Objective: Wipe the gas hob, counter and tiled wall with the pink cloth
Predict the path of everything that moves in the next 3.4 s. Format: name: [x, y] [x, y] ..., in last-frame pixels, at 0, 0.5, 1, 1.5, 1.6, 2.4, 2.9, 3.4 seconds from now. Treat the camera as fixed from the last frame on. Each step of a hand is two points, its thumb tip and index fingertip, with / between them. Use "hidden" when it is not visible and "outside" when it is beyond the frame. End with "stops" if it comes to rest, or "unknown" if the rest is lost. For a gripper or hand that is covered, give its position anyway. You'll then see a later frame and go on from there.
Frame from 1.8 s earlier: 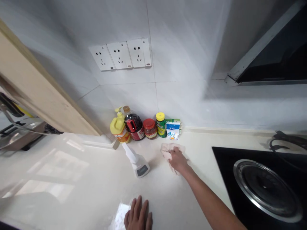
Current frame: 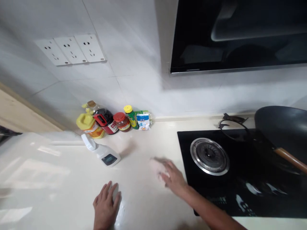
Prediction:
pink cloth: [159, 169] [185, 140] [183, 170] [221, 141] [221, 147] [216, 166] [172, 170] [173, 171]
right hand: [162, 173]/[159, 163] [179, 149]/[185, 143] [181, 183]/[183, 177] [216, 150]/[213, 139] [217, 152]/[214, 143] [206, 162]/[207, 154] [177, 160]/[176, 155] [177, 159]/[177, 151]

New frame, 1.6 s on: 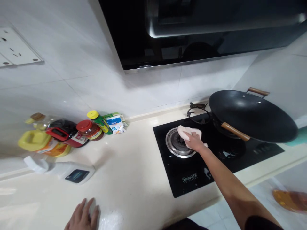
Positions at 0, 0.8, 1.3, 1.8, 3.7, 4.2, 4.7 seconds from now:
pink cloth: [190, 134] [189, 151] [151, 167] [152, 168] [142, 217] outside [219, 188]
left hand: [94, 208]/[93, 200] [95, 213]/[94, 204] [95, 215]/[94, 205] [96, 212]/[94, 204] [135, 199]/[145, 196] [153, 217]/[154, 205] [149, 207]/[148, 203]
right hand: [188, 139]/[185, 131] [181, 151]/[182, 143] [154, 156]/[154, 151] [155, 155]/[155, 148] [140, 200]/[134, 194] outside/[215, 216] [214, 178]/[210, 169]

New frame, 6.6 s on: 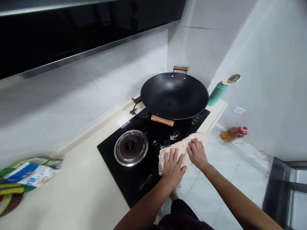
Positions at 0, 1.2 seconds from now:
pink cloth: [181, 153] [130, 218]
left hand: [186, 167]/[183, 155] [134, 226]/[130, 212]
right hand: [188, 148]/[187, 144] [144, 219]/[142, 210]

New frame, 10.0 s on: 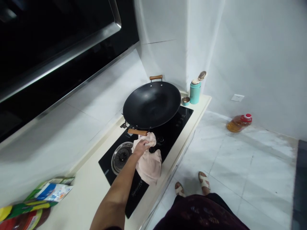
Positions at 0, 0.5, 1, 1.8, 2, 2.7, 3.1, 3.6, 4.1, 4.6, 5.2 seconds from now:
pink cloth: [149, 160] [148, 160] [151, 171] [153, 174] [151, 177] [144, 176] [152, 176] [150, 180] [145, 176] [156, 175] [149, 181]
left hand: [150, 144]/[148, 144] [151, 143]/[148, 140] [152, 158]/[147, 151] [116, 216]/[113, 211] [120, 213]/[116, 207] stops

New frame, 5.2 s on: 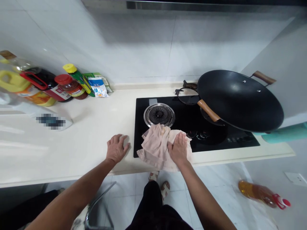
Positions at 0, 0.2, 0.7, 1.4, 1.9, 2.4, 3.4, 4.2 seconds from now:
pink cloth: [161, 147] [161, 143] [164, 148] [168, 149] [168, 149] [163, 147] [162, 148] [166, 148]
right hand: [169, 143]/[178, 135] [169, 134]/[177, 127] [179, 153]/[182, 142] [195, 138]/[192, 137] [191, 140]/[190, 136] [181, 142]/[184, 134] [182, 141]/[180, 139] [222, 143]/[225, 140]

